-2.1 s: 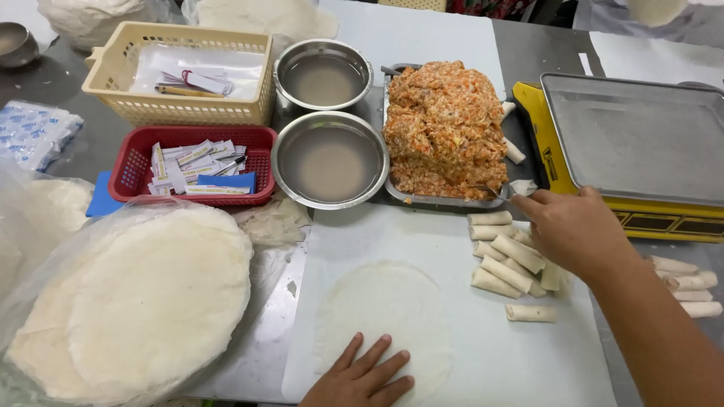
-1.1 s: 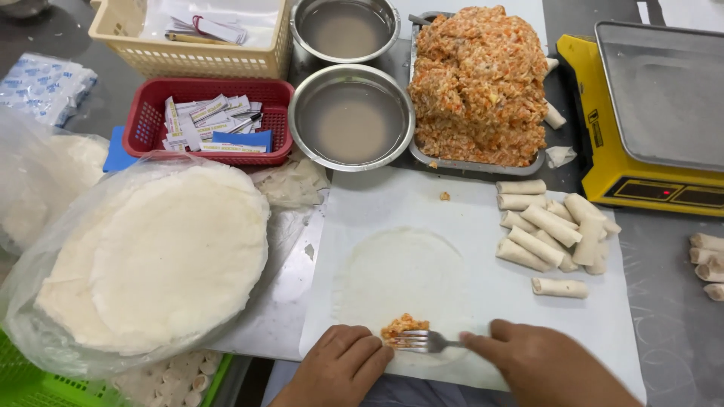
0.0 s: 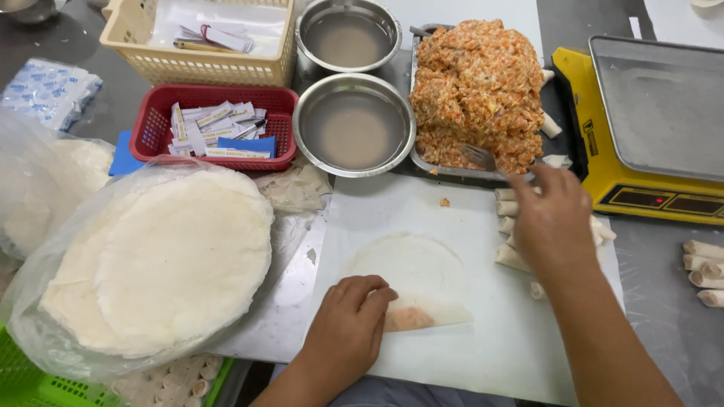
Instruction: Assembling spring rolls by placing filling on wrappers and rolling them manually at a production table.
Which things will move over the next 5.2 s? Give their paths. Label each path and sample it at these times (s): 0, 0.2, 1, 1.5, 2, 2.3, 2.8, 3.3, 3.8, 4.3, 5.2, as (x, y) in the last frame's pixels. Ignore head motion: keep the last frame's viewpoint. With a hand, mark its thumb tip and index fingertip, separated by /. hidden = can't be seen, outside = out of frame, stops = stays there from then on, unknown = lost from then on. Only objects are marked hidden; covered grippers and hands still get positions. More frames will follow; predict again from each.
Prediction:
metal fork: (501, 171) (524, 161) stops
spring roll wrapper: (407, 288) (399, 273) (406, 287) (404, 276) (421, 282) (414, 273) (409, 276) (410, 263) (412, 265) (404, 310) (404, 320)
left hand: (377, 307)/(392, 296) (403, 323)/(408, 301) (375, 301)/(372, 306) (375, 324)/(381, 303) (391, 326)/(399, 317) (396, 322)/(411, 308) (396, 310)/(403, 306) (400, 285)/(402, 282) (393, 277)/(404, 267) (388, 332)/(396, 316) (381, 329)/(396, 317)
right hand: (522, 208)/(513, 174) (405, 315)/(414, 313) (446, 295)/(434, 283) (406, 321)/(395, 289) (448, 340)/(429, 304) (434, 335)/(417, 311) (414, 328)/(420, 318) (417, 274)/(421, 266) (415, 247)/(426, 242) (408, 175)/(388, 162) (406, 311)/(363, 276)

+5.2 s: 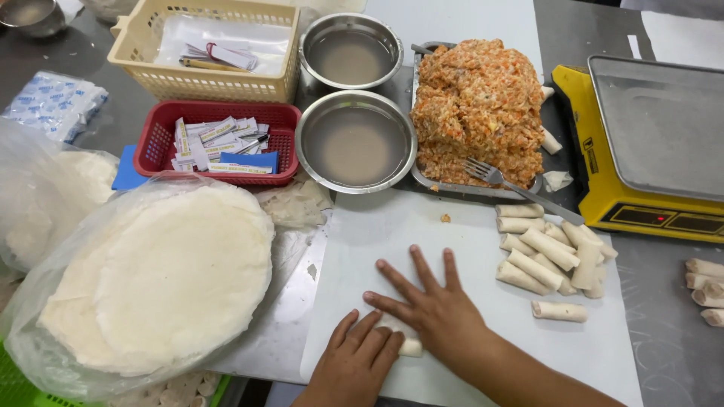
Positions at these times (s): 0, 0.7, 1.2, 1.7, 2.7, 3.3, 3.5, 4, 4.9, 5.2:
spring roll wrapper: (405, 341) (402, 323) (399, 323) (405, 301) (574, 230) (549, 228) stops
spring roll wrapper: hidden hidden hidden hidden hidden hidden hidden (368, 324) (389, 315) (394, 320)
thin bunch of round wrappers: (184, 275) (184, 275) (184, 275) (184, 275) (184, 275) (194, 272) (212, 282) (363, 329) (363, 350) (358, 361)
small crumb of filling: (446, 218) (446, 218) (446, 218) (446, 218) (446, 218) (451, 202) hidden hidden hidden hidden
left hand: (382, 349)/(397, 337) (383, 335)/(394, 328) (389, 306)/(387, 309) (398, 283)/(388, 288) (230, 303)/(228, 281) (134, 283)/(109, 275) (161, 294)/(140, 291) (325, 304)/(308, 286) (336, 367)/(338, 317) (345, 347)/(347, 325)
right hand: (407, 331)/(364, 296) (405, 342)/(408, 333) (408, 316)/(412, 309) (420, 270)/(418, 239) (556, 248)/(554, 231) (465, 210)/(447, 201) (498, 207)/(465, 178) (420, 319)/(414, 288) (376, 328)/(363, 336) (356, 362)/(358, 302)

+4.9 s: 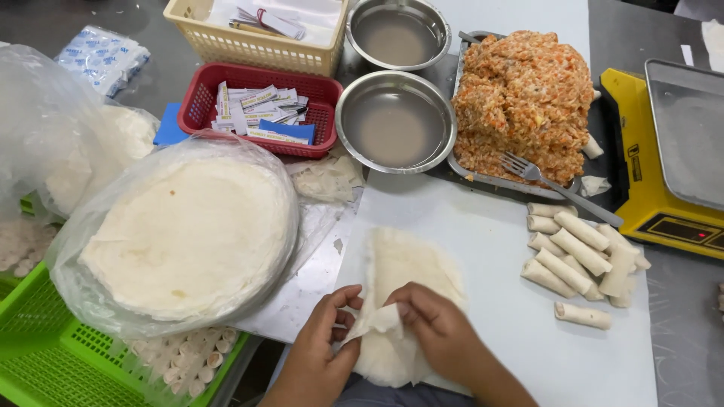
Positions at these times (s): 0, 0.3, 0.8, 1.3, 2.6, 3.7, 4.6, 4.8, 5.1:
metal fork: (554, 185) (554, 185) (554, 185) (554, 185) (554, 185) (554, 185) (541, 189) (534, 183) (535, 182)
spring roll wrapper: (413, 296) (418, 302) (417, 279) (568, 279) (426, 307) (450, 265) (429, 308) stops
thin bunch of round wrappers: (390, 322) (384, 332) (352, 302) (206, 211) (211, 215) stops
left hand: (355, 340)/(361, 292) (368, 320)/(370, 301) (318, 283)/(310, 251) (140, 223)/(101, 173) (413, 387)/(424, 357) (461, 226)/(482, 199) (450, 345)/(453, 292) (450, 373)/(458, 304) (426, 385)/(445, 351)
right hand: (399, 306)/(385, 314) (375, 337)/(382, 280) (461, 242)/(447, 251) (645, 248)/(635, 207) (564, 263)/(548, 229) (486, 232)/(482, 224) (571, 226)/(563, 191) (574, 225)/(560, 196) (590, 214)/(553, 174)

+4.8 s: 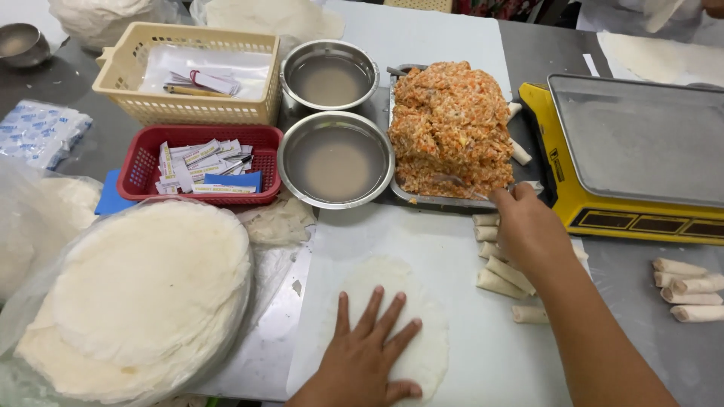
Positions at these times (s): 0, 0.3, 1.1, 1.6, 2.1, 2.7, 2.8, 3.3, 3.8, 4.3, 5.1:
metal fork: (475, 191) (475, 190) (466, 188) (452, 232) (450, 251) (433, 367) (457, 364) (427, 361) (482, 186) (475, 191) (475, 191)
spring roll wrapper: (387, 328) (387, 328) (387, 328) (387, 328) (387, 328) (387, 328) (387, 328) (385, 325) (395, 313) (385, 313) (388, 313)
dollop of orange filling: hidden hidden (421, 180) (415, 212) (412, 230) (389, 367) (389, 367) (397, 372) (396, 355) (382, 346) (389, 356)
left hand: (422, 391)/(418, 321) outside/(411, 371) (386, 400)/(398, 378) (383, 392)/(383, 385) (379, 388)/(380, 384) (382, 394)/(379, 392) (377, 387)/(375, 394) (380, 378)/(386, 380) (380, 347)/(378, 338) (357, 324)/(364, 315) (377, 352)/(372, 353)
right hand: (512, 226)/(496, 201) (522, 215)/(484, 183) (495, 193)/(476, 183) (475, 246)/(460, 236) (481, 264)/(460, 253) (472, 371)/(442, 365) (503, 373)/(467, 362) (467, 369)/(438, 362) (524, 232)/(499, 189) (406, 349)/(398, 329) (404, 354)/(403, 353)

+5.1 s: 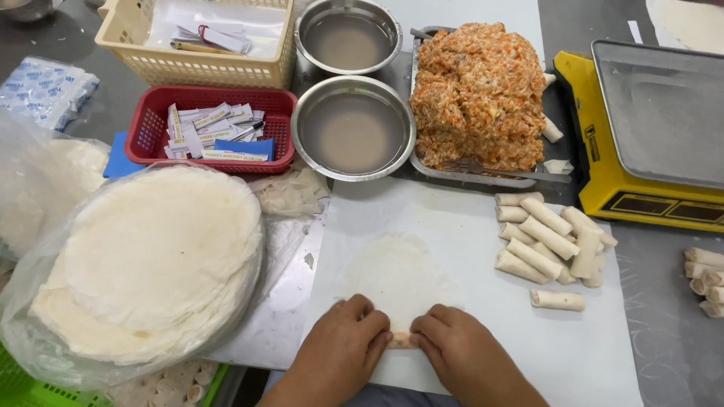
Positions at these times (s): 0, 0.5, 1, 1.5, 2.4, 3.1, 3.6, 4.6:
spring roll wrapper: (398, 294) (395, 286) (397, 280) (411, 284) (402, 277) (403, 266) (407, 269) (406, 331)
dollop of orange filling: (399, 339) (395, 319) hidden hidden hidden hidden hidden hidden
left hand: (387, 334)/(381, 335) (370, 310)/(364, 313) (361, 331)/(367, 314) (388, 337)/(398, 322) (397, 300)/(393, 299) (399, 284)/(403, 270) (389, 282)/(390, 286) (387, 349)/(393, 341)
right hand: (414, 337)/(413, 336) (435, 299)/(422, 279) (391, 327)/(375, 300) (435, 350)/(423, 313) (407, 308)/(408, 304) (409, 269)/(407, 265) (428, 216)/(401, 181) (454, 316)/(394, 287)

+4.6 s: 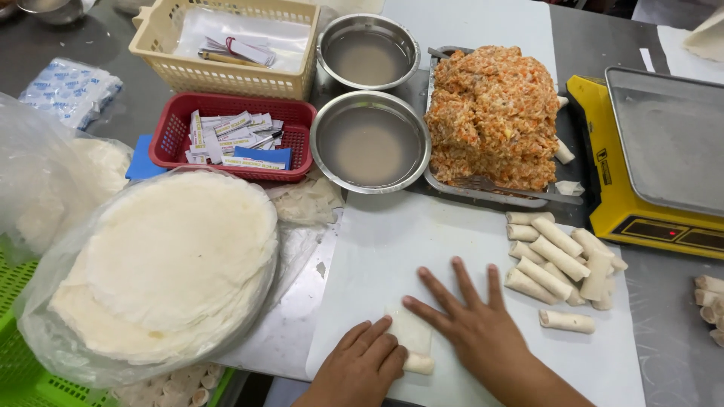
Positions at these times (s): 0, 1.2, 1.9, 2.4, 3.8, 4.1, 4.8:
spring roll wrapper: (413, 345) (405, 336) (410, 313) (411, 295) (576, 311) stops
thin bunch of round wrappers: (181, 251) (181, 251) (181, 251) (181, 251) (168, 253) (364, 329) (448, 338)
left hand: (393, 361)/(399, 354) (393, 322)/(387, 325) (396, 290)/(392, 295) (398, 276)/(397, 280) (260, 238)/(254, 229) outside/(372, 383) (399, 335)/(389, 284)
right hand: (460, 331)/(403, 300) (418, 330)/(418, 336) (438, 286)/(428, 282) (417, 269)/(419, 270) (429, 344)/(419, 325) (471, 315)/(466, 281) (502, 387)/(466, 359)

